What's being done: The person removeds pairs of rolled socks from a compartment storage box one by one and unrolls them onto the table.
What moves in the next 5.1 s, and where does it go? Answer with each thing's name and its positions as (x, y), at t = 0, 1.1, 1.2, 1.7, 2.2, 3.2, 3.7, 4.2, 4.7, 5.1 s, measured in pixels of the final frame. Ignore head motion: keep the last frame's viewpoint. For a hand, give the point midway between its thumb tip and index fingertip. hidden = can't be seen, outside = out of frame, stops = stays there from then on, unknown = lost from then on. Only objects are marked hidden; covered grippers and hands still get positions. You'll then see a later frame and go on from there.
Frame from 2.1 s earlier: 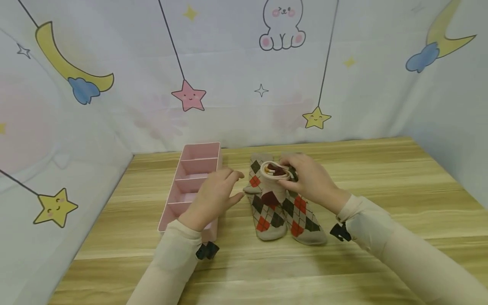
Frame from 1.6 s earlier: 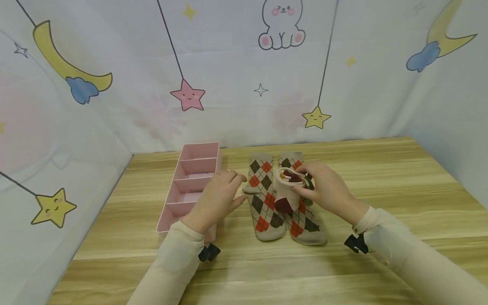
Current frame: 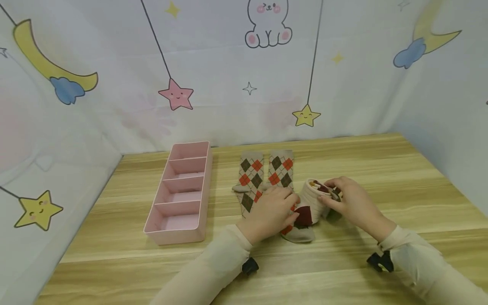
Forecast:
cream sock with striped maroon cuff and green toe: (316, 200) (327, 200) (328, 200) (326, 204) (325, 204) (317, 207) stops
left hand: (292, 207) (311, 205) (311, 205) (309, 201) (309, 199) (304, 197) (297, 209) (300, 221) (303, 227) (305, 227)
right hand: (315, 191) (322, 187) (323, 186) (321, 190) (317, 191) (315, 201) (316, 198) (316, 199) (311, 197) (312, 195)

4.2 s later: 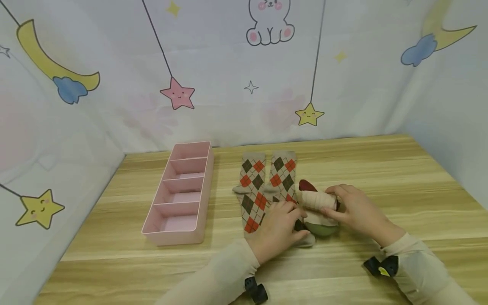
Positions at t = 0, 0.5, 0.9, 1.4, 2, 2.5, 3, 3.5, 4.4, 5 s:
left hand: (302, 224) (305, 230) (307, 230) (306, 230) (306, 230) (309, 233) (310, 237) (313, 243) (312, 234) (311, 235)
right hand: (319, 201) (313, 199) (314, 197) (312, 190) (313, 183) (312, 184) (313, 182) (312, 185) (313, 176) (314, 170)

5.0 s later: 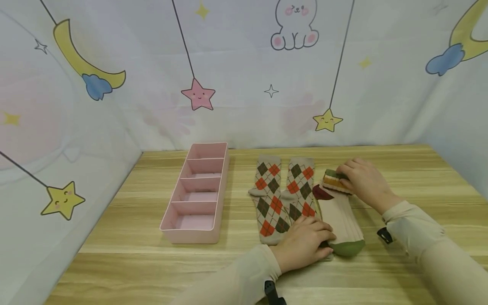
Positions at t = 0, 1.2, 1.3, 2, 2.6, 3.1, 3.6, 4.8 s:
right hand: (332, 176) (331, 180) (332, 179) (331, 172) (330, 166) (333, 166) (329, 172) (332, 158)

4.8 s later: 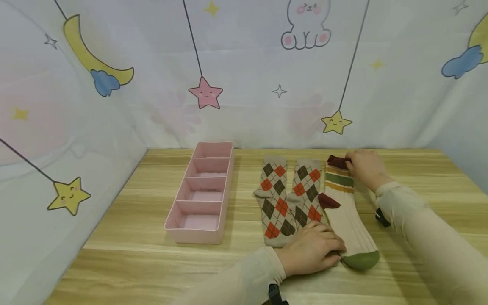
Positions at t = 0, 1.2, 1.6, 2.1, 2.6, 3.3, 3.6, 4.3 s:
cream sock with striped maroon cuff and green toe: (345, 211) (345, 210) (344, 209) (344, 209) (347, 203) (364, 204) (371, 206) (380, 210)
left hand: (337, 252) (341, 260) (342, 258) (343, 255) (348, 251) (361, 246) (371, 252) (385, 262)
right hand: (340, 161) (341, 157) (344, 164) (341, 161) (345, 154) (365, 152) (372, 154) (377, 160)

